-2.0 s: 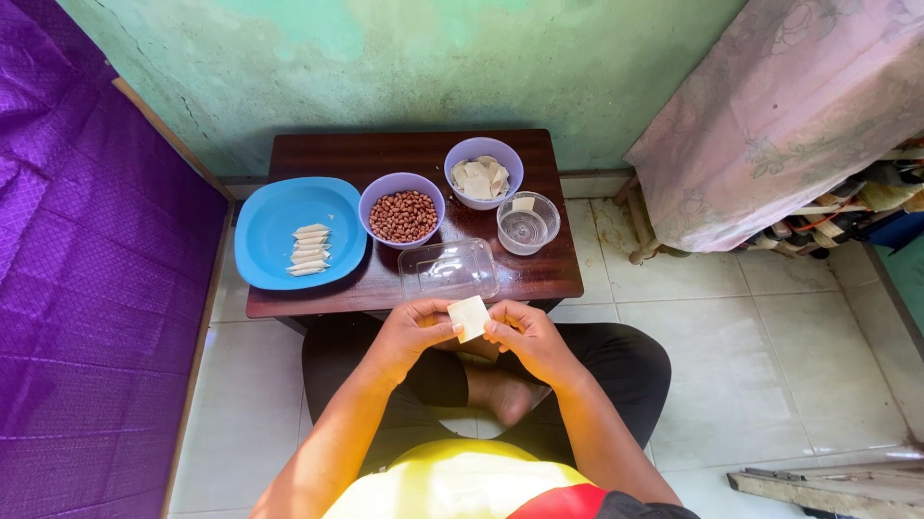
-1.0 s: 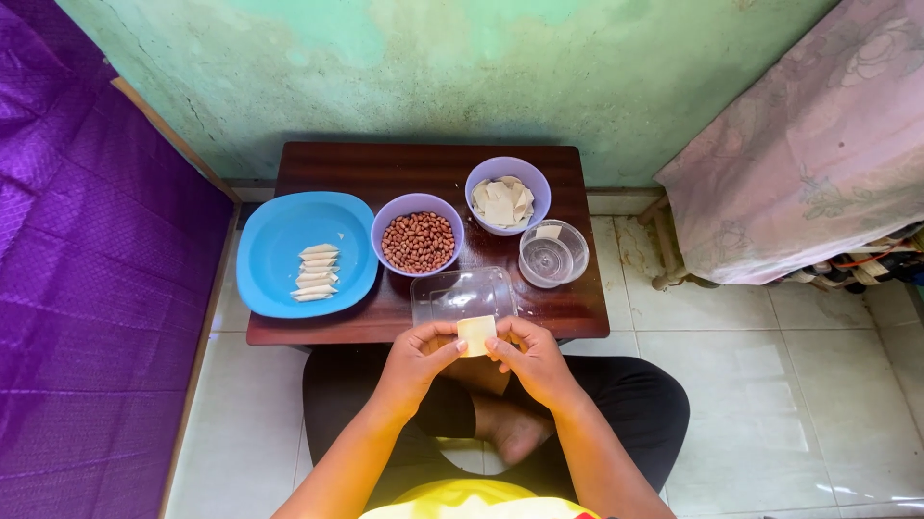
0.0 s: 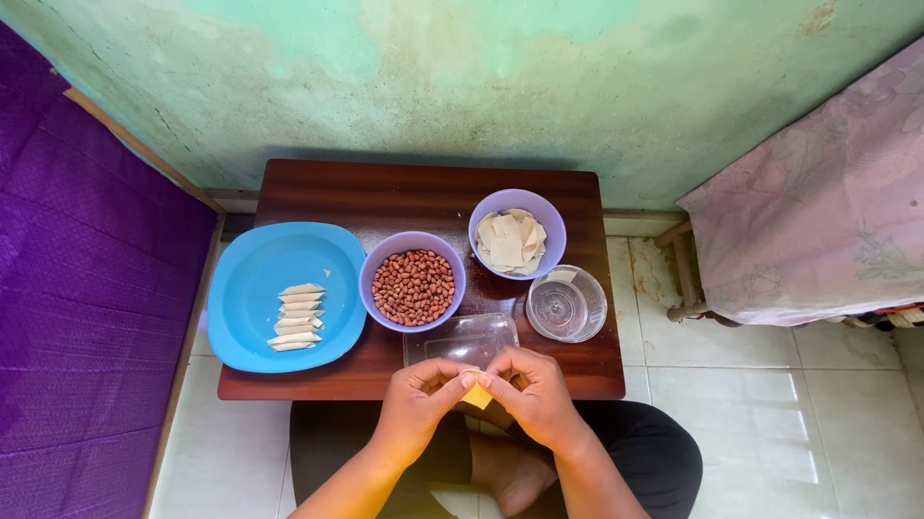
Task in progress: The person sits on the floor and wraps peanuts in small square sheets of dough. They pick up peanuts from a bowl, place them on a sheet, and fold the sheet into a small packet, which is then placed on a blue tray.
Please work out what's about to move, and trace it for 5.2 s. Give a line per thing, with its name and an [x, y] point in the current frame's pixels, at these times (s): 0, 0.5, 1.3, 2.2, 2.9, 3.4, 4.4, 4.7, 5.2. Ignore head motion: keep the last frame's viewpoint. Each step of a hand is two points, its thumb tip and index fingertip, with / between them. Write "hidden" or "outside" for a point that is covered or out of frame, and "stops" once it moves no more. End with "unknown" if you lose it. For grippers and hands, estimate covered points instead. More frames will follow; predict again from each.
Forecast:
small square dough sheet: [478, 391] [484, 398] [492, 416] [494, 418] [483, 411] [480, 412] [477, 411] [477, 411] [494, 411]
left hand: [469, 382]/[476, 377] [477, 385]/[481, 393] [485, 401]/[493, 393] [491, 411]/[490, 404] [491, 411]/[487, 408] [495, 417]/[490, 401] [501, 419]/[495, 411] [499, 419]/[494, 411] [489, 407]/[484, 400]
right hand: [484, 382]/[491, 390] [494, 401]/[497, 400] [508, 416]/[506, 420] [504, 414]/[501, 403] [492, 421]/[493, 398] [491, 424]/[495, 423] [478, 436]/[482, 436] [479, 431]/[492, 441] [501, 419]/[507, 420]

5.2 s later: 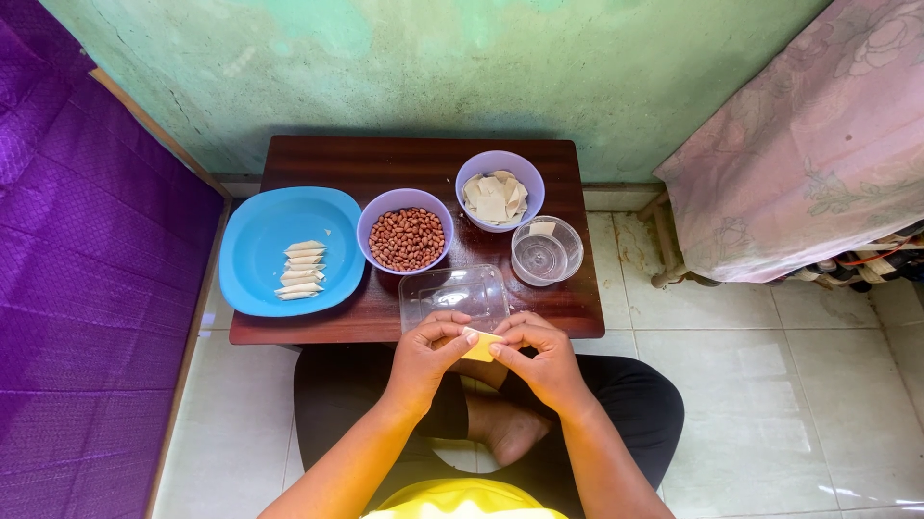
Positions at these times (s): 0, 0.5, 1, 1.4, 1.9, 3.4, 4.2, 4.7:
left hand: [478, 340]/[474, 336] [490, 353]/[487, 343] [480, 344]/[475, 336] [484, 348]/[480, 339] [474, 339]/[470, 337] [480, 343]/[475, 344] [490, 353]/[485, 349] [493, 356]/[488, 341]
right hand: [489, 351]/[495, 353] [500, 335]/[504, 341] [494, 337]/[494, 342] [490, 339]/[493, 343] [488, 343]/[490, 343] [508, 329]/[508, 327] [497, 340]/[500, 340] [505, 337]/[506, 340]

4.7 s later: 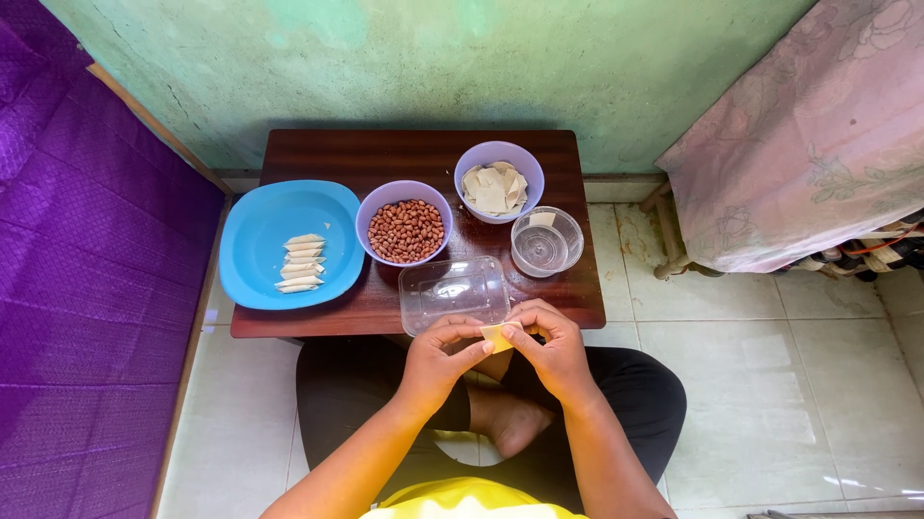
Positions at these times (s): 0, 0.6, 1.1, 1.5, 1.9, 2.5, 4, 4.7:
small square dough sheet: [497, 337] [491, 351] [491, 377] [483, 384] [482, 401] [483, 414] [481, 448] [483, 449]
left hand: [492, 348]/[487, 333] [477, 351]/[475, 344] [487, 386]/[483, 361] [481, 388]/[478, 383] [494, 414]/[490, 396] [493, 425]/[489, 406] [503, 458]/[499, 444] [476, 455]/[474, 444]
right hand: [503, 329]/[505, 332] [502, 342]/[498, 335] [506, 363]/[499, 367] [505, 383]/[500, 382] [504, 398]/[500, 401] [500, 426]/[499, 436] [475, 475]/[466, 468] [503, 455]/[498, 454]

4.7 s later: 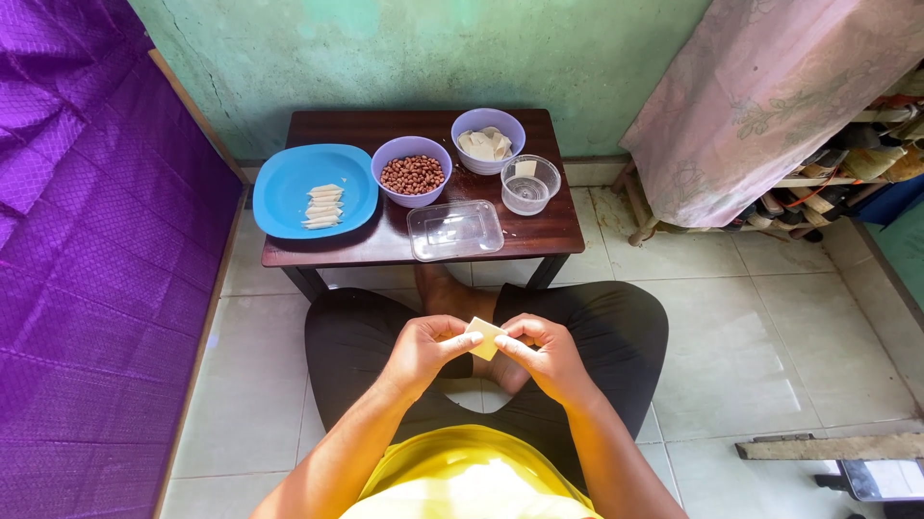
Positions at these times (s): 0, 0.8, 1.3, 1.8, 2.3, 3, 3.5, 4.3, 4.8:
small square dough sheet: [484, 339] [479, 326] [485, 309] [484, 258] [484, 238] [489, 236] [494, 238] [485, 224] [483, 225]
left hand: [478, 342]/[475, 336] [473, 340]/[472, 337] [475, 326]/[474, 327] [472, 272]/[469, 265] [474, 247]/[469, 238] [480, 239]/[476, 236] [483, 237]/[480, 230] [471, 225]/[472, 218] [475, 232]/[460, 221]
right hand: [500, 344]/[497, 343] [491, 336]/[490, 340] [493, 327]/[497, 339] [496, 271]/[510, 280] [496, 244]/[507, 255] [500, 231]/[503, 244] [503, 221]/[505, 237] [498, 236]/[493, 224] [497, 231]/[498, 200]

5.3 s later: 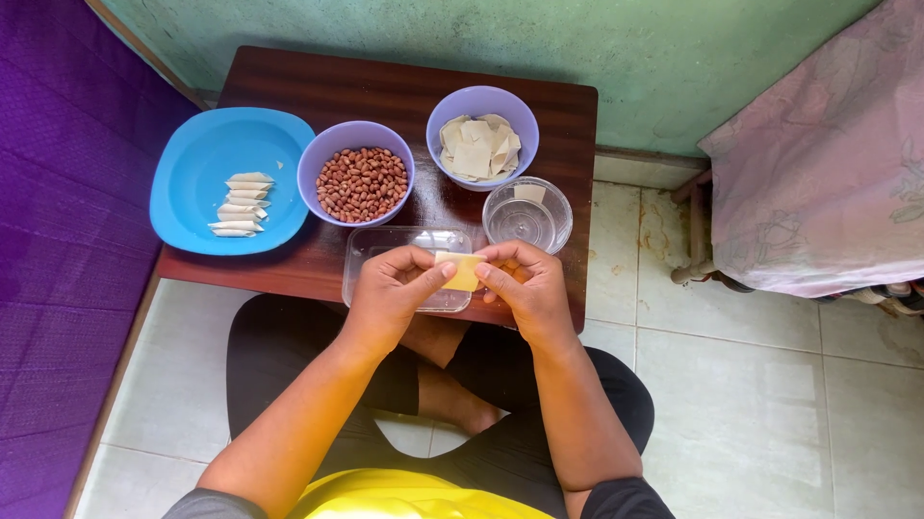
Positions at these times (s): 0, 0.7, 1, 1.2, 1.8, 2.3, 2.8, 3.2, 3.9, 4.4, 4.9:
small square dough sheet: [459, 271] [453, 269] [449, 267] [449, 267] [468, 266] [471, 270] [464, 276] [458, 276] [457, 289] [462, 296] [465, 305]
left hand: [451, 270]/[446, 269] [450, 274]/[446, 266] [451, 277]/[447, 270] [447, 275]/[446, 274] [455, 289]/[453, 289] [465, 290]/[465, 304] [461, 285]/[460, 292] [453, 282]/[450, 285] [449, 286]/[448, 287] [453, 293]/[455, 286] [456, 298]/[458, 292]
right hand: [480, 269]/[480, 258] [467, 280]/[470, 282] [461, 282]/[460, 291] [462, 284]/[463, 293] [465, 280]/[476, 304] [470, 276]/[476, 298] [467, 284]/[474, 312] [469, 284]/[478, 312] [470, 281]/[486, 311] [470, 280]/[486, 311] [470, 279]/[474, 306]

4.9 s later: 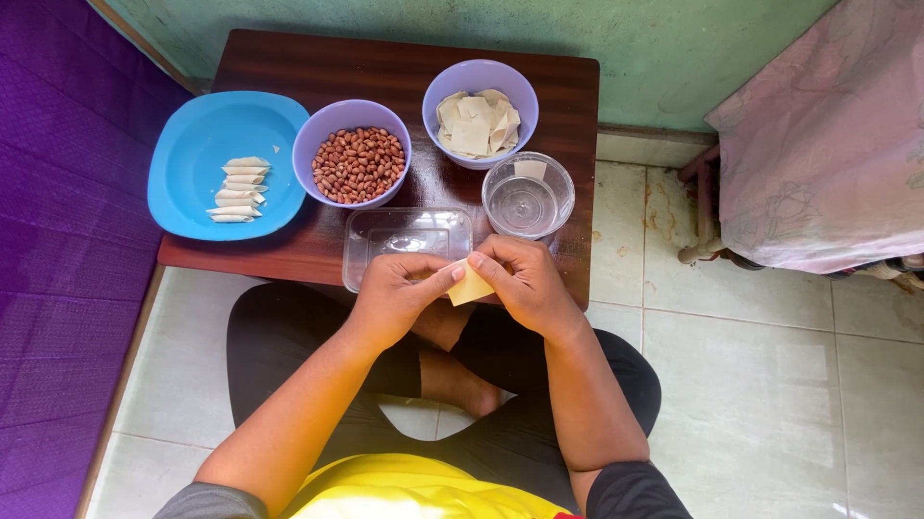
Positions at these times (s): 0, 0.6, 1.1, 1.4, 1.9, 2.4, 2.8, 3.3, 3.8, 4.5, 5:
small square dough sheet: [468, 281] [445, 256] [419, 250] [413, 249] [411, 247] [412, 245] [415, 256] [415, 265] [412, 268] [413, 264] [418, 256]
left hand: [458, 275]/[460, 269] [432, 254]/[434, 247] [403, 264]/[400, 255] [396, 263]/[397, 256] [406, 262]/[405, 258] [406, 267]/[403, 259] [396, 281]/[397, 268] [401, 288]/[399, 263] [398, 290]/[399, 271] [399, 282]/[402, 278] [400, 276]/[402, 274]
right hand: [472, 254]/[477, 282] [462, 266]/[466, 282] [436, 253]/[442, 261] [431, 253]/[438, 254] [426, 261]/[429, 250] [427, 266]/[427, 254] [431, 274]/[431, 253] [433, 283]/[434, 266] [428, 286]/[431, 267] [411, 298]/[413, 259] [414, 302]/[419, 244]

